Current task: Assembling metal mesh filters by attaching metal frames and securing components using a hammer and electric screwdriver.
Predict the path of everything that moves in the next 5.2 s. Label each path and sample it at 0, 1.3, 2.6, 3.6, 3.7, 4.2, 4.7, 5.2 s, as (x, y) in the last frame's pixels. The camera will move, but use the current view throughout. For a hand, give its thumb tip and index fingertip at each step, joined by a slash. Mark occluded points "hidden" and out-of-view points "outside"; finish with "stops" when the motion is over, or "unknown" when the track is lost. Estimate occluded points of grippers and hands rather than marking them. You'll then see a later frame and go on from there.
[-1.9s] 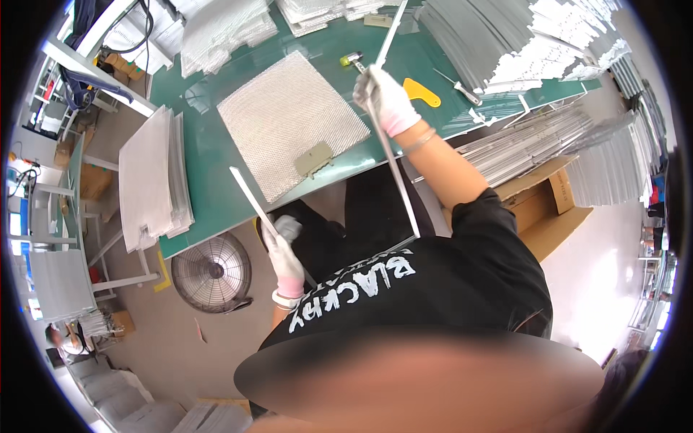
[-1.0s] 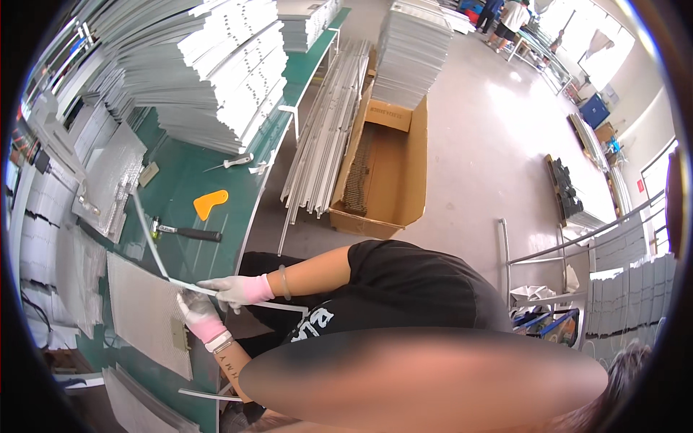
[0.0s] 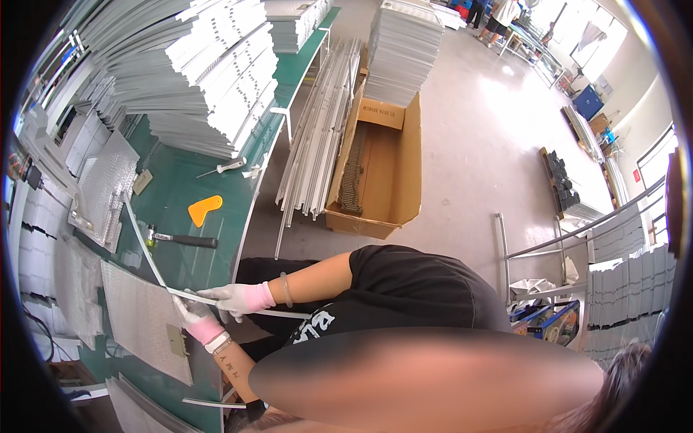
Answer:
metal frame strip: (211, 302) (227, 284) (113, 260) (168, 283) (170, 290) (151, 236) (164, 297) (152, 249)
mesh panel with latch: (143, 319) (150, 310) (50, 320) hidden hidden hidden hidden hidden
left hand: (189, 296)/(175, 290) (164, 372)/(158, 371) (120, 397)/(119, 403) (124, 402)/(119, 402) (124, 401)/(118, 402) (169, 388)/(153, 385) (121, 403)/(113, 401) (163, 396)/(150, 392)
right hand: (221, 305)/(197, 290) (185, 285)/(188, 286) (116, 289)/(128, 274) (115, 252)/(120, 244) (116, 252)/(122, 244) (166, 262)/(149, 254) (124, 248)/(124, 241) (155, 263)/(142, 252)

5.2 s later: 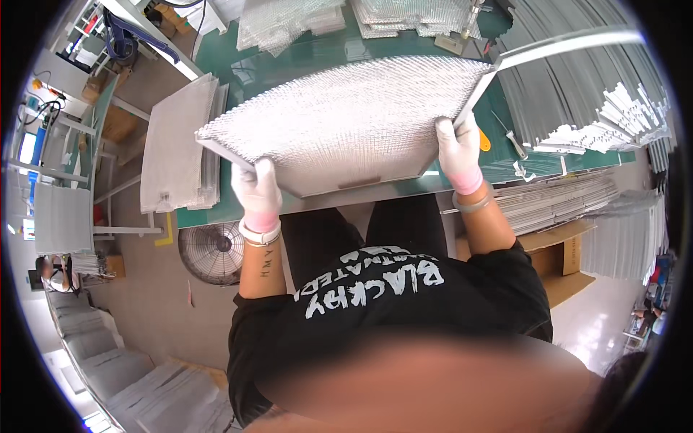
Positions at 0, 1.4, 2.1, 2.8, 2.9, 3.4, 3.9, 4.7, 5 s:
metal frame strip: (460, 117) (443, 205) (440, 201) (436, 182) (435, 168) (433, 138) (432, 130) stops
mesh panel with latch: (349, 128) (371, 267) (369, 267) (357, 242) (357, 203) (340, 140) (337, 111) (337, 106) (333, 111)
left hand: (263, 162)/(258, 144) (311, 223)/(328, 205) (366, 183)/(368, 179) (203, 240)/(279, 217) (218, 281)/(242, 235) (237, 154)/(230, 140) (315, 180)/(273, 159) (323, 177)/(269, 153) (297, 187)/(279, 168)
right hand: (438, 118)/(438, 97) (480, 285)/(477, 269) (480, 303)/(473, 269) (488, 240)/(476, 225) (477, 181)/(472, 185) (469, 100)/(457, 94) (438, 50)/(440, 59) (432, 44)/(449, 72) (438, 47)/(449, 72)

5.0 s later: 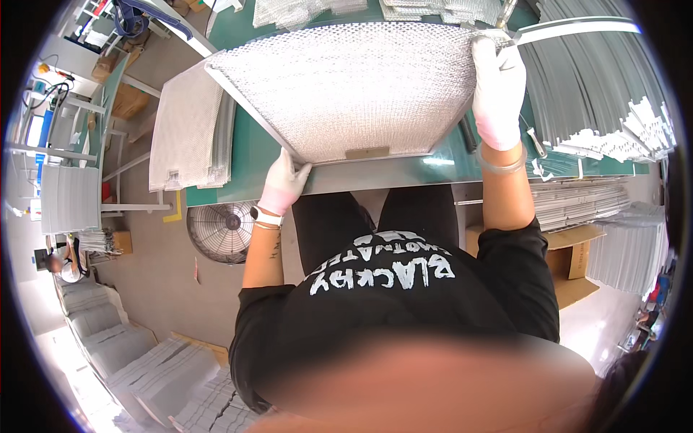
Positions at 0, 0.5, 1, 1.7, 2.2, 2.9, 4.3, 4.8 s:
metal frame strip: (455, 121) (450, 128) (456, 130) (451, 147) (438, 156) (433, 154) (284, 76) (284, 77)
mesh panel with latch: (355, 92) (353, 110) (358, 114) (338, 134) (320, 146) (319, 140) (286, 102) (284, 104)
hammer with yellow-green head: (467, 132) (467, 132) (467, 132) (467, 132) (467, 132) (467, 132) (590, 152) (529, 128)
left hand: (312, 167)/(294, 147) (240, 113)/(244, 106) (243, 123)/(238, 111) (248, 123)/(240, 106) (249, 116)/(186, 120) (226, 116)/(188, 104) (421, 109)/(389, 94) (419, 112)/(386, 96)
right hand: (471, 36)/(481, 62) (479, 58)/(475, 53) (471, 71)/(566, 47) (418, 92)/(360, 65) (392, 92)/(312, 81) (389, 87)/(322, 76) (545, 193)/(575, 147) (539, 181)/(547, 136)

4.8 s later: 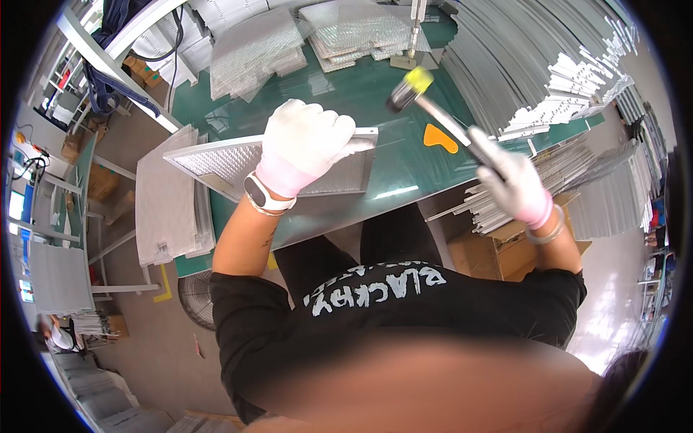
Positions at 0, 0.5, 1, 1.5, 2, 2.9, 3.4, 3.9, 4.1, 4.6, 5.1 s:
metal frame strip: (247, 142) (258, 142) (278, 133) (287, 102) (294, 90) (231, 113) (244, 132) (286, 103) (256, 170) (339, 177) (355, 223)
mesh panel with latch: (251, 165) (266, 170) (278, 156) (289, 135) (294, 127) (263, 139) (264, 142) (286, 137) (286, 172) (299, 206) (376, 245)
hammer with yellow-green head: (453, 128) (465, 114) (420, 146) (416, 137) stops
electric screwdriver with screw feeder: hidden hidden hidden outside (369, 17) (349, 25) (327, 44) (374, 19) (397, 23) (355, 52) (344, 109)
left hand: (363, 147)/(332, 140) (376, 141)/(346, 141) (385, 152)/(375, 144) (402, 121)/(382, 121) (405, 111)/(394, 103) (399, 128)/(402, 119) (396, 127)/(395, 112) (389, 132)/(383, 120) (366, 209)/(355, 207) (312, 264)/(304, 237) (360, 227)/(344, 229)
right hand: (483, 169)/(475, 128) (505, 160)/(495, 114) (441, 169)/(431, 142) outside outside outside outside outside outside outside (404, 10)/(371, 12)

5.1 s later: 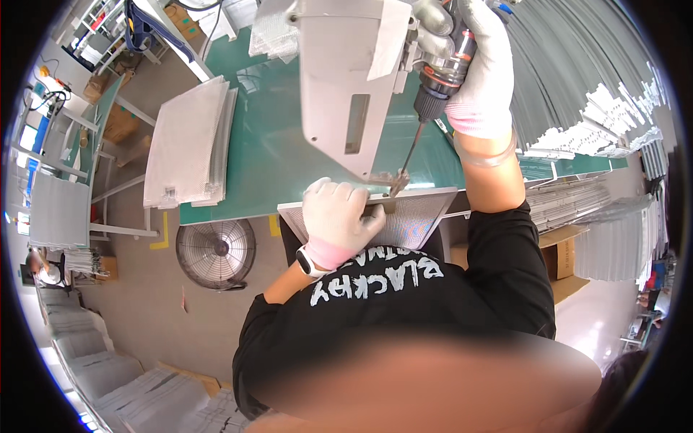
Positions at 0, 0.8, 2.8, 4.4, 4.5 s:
metal frame strip: (374, 199) (383, 216) (359, 86) (298, 89) (293, 89)
mesh panel with latch: (390, 225) (400, 231) (312, 142) (294, 117) (289, 117)
hammer with yellow-green head: (446, 134) (446, 134) (446, 134) (476, 144) (514, 125)
electric screwdriver with screw feeder: (395, 76) (349, 114) outside stops
left hand: (377, 205)/(362, 203) (383, 221)/(379, 203) (259, 73)/(242, 76) (407, 125)/(387, 70) (406, 124)/(385, 67)
right hand: outside (504, 71)/outside (508, 13)/outside (523, 185)/(519, 135) (527, 170)/(530, 117)

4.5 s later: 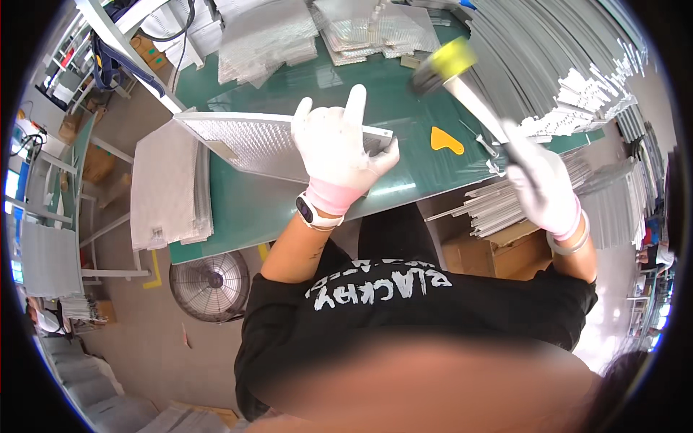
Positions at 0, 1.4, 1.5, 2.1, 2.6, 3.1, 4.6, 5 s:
hammer with yellow-green head: (493, 124) (416, 149) stops
notched mesh sheet: (165, 184) (167, 170) (163, 179) (144, 169) (306, 140) (315, 158) (313, 147) (311, 146)
notched mesh sheet: hidden (271, 31) (271, 31) (271, 31) (271, 31) (269, 31) (310, 134) (309, 134)
left hand: (386, 138)/(362, 85) (181, 200)/(156, 205) (189, 210)/(164, 219) (145, 239)/(133, 229) (337, 207)/(322, 200) (246, 72)/(247, 70) (290, 187)/(265, 171) (287, 188)/(263, 170)

